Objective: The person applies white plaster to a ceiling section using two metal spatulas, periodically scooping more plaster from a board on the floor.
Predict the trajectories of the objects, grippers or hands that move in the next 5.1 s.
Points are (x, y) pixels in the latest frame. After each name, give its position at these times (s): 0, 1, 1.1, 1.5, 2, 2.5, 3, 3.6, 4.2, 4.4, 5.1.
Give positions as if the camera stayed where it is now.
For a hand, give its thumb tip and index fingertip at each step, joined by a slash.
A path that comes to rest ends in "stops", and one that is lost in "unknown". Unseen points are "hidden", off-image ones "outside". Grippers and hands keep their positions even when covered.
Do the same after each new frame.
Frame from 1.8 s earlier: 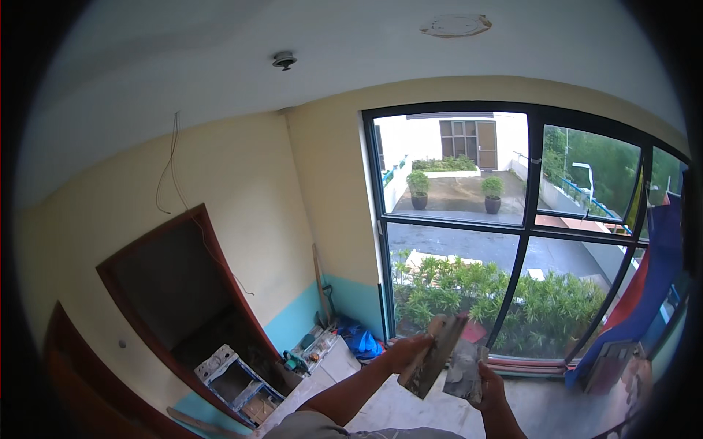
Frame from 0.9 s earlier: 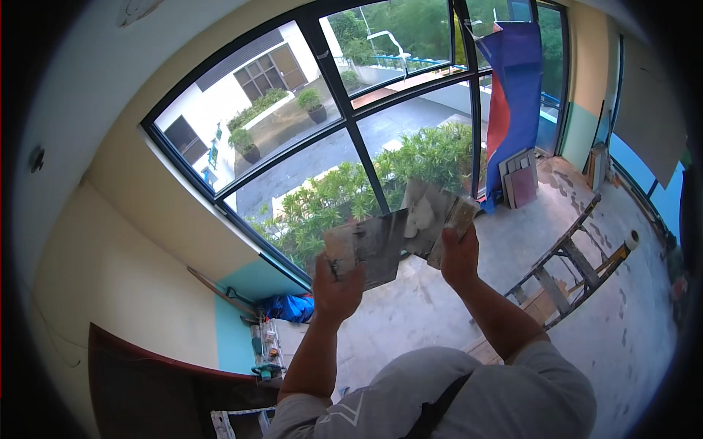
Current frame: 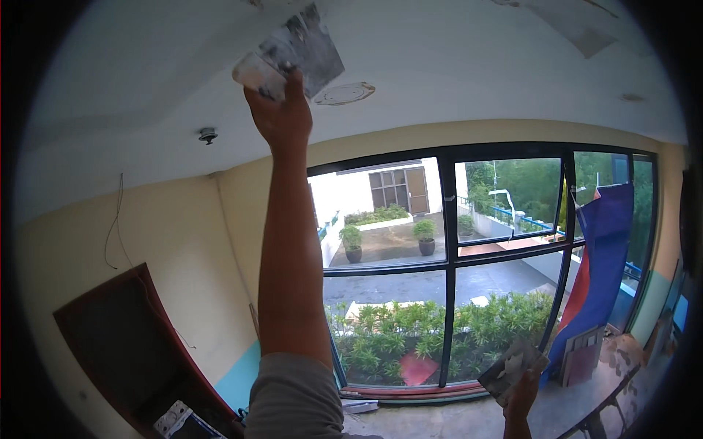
wide metal spatula with wooden grip: (291, 57) (287, 28) (282, 34) (248, 86) (215, 49) outside (376, 132) (482, 386) (428, 398) (430, 406) (371, 393)
plaster-covered metal spatula: (513, 370) (522, 380) (521, 383) (517, 389) (524, 388) (549, 368) (535, 362) (501, 363) (472, 396) (469, 393) (425, 358)
left hand: (298, 73)/(258, 70) (291, 34)/(256, 47) (283, 41)/(250, 57) (253, 93)/(230, 110) (262, 55)/(238, 64) (407, 6)/(363, 3) (402, 152)/(364, 148) (474, 407)/(478, 390) (415, 388)/(421, 388) (419, 391)/(430, 393) (381, 394)/(370, 392)
right hand: (528, 371)/(531, 360) (538, 381)/(541, 370) (535, 383)/(539, 373) (530, 388)/(534, 380) (537, 384)/(538, 378) (564, 362)/(562, 359) (555, 351)/(540, 348) (513, 354)/(495, 357) (484, 378)/(468, 389) (478, 378)/(464, 384) (433, 369)/(429, 352)

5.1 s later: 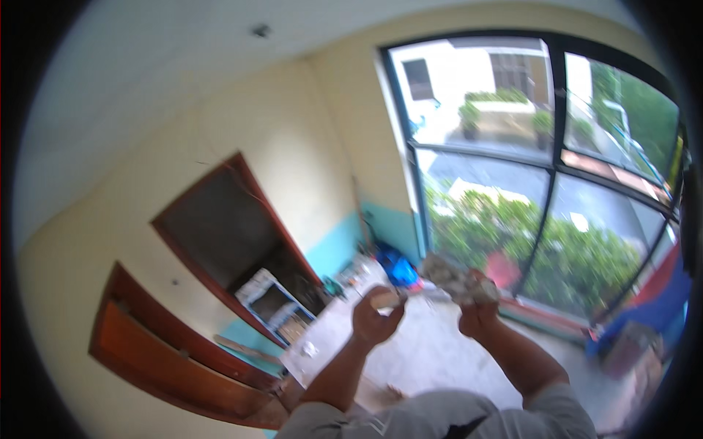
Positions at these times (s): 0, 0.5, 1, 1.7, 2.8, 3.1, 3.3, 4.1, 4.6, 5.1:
wide metal spatula with wooden grip: (393, 297) (123, 242) hidden hidden hidden hidden hidden (394, 349) (360, 381) (363, 379)
plaster-covered metal spatula: (459, 281) (408, 333) hidden hidden hidden hidden hidden (407, 315) (425, 334) (405, 371)
left hand: (403, 302)/(393, 297) (134, 261)/(108, 273) unknown
right hand: (462, 297)/(465, 277) (425, 338)/(426, 327) (470, 351)/(476, 348) (459, 341)/(464, 340) (492, 324)/(488, 327) (496, 327)/(492, 329) (496, 327)/(490, 329) (424, 312)/(404, 314) (441, 318)/(418, 320) (406, 358)/(397, 365)

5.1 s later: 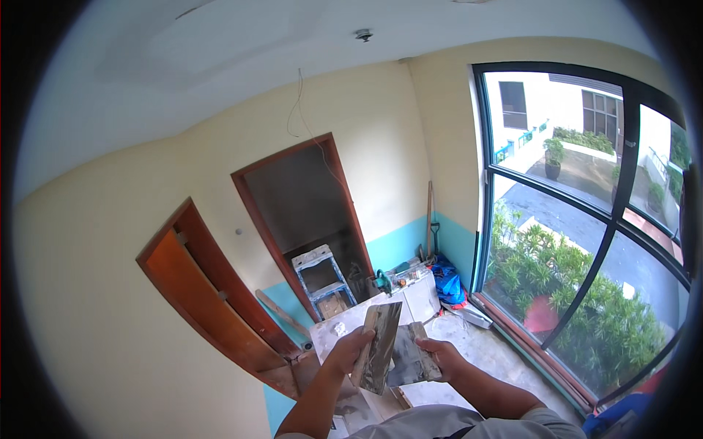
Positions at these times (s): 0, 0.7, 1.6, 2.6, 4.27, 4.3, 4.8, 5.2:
wide metal spatula with wooden grip: (377, 347) (355, 356) (293, 290) hidden (447, 335) (445, 338) (443, 348) (397, 327)
plaster-covered metal spatula: (414, 354) (420, 315) (383, 318) (409, 323) (473, 306) (470, 308) (480, 328) (479, 331)
left hand: (368, 331)/(379, 334) (351, 353)/(336, 341) (286, 307)/(266, 301) unknown
right hand: (420, 342)/(410, 347) (435, 308)/(422, 301) (396, 332)/(395, 316) (418, 325)/(419, 313) (488, 306)/(474, 300) (485, 306)/(470, 301) (493, 323)/(477, 318) (495, 322)/(478, 316)

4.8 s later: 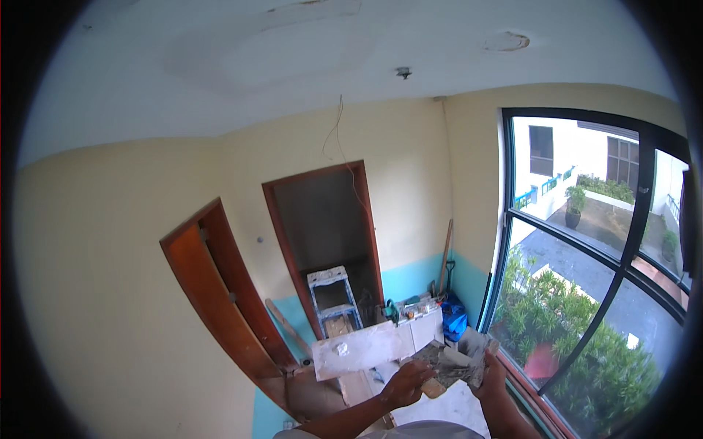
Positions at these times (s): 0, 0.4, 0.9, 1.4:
wide metal spatula with wooden grip: (437, 368) (398, 343) (395, 365) (395, 330)
plaster-covered metal spatula: (475, 353) (473, 355) (437, 361) (465, 300)
left hand: (417, 383)/(432, 371) (390, 347)/(388, 342) (397, 349)/(395, 350) (385, 343)/(389, 334)
right hand: (487, 350)/(473, 344) (489, 347)/(474, 341) (451, 353)/(441, 350) (479, 303)/(482, 292)

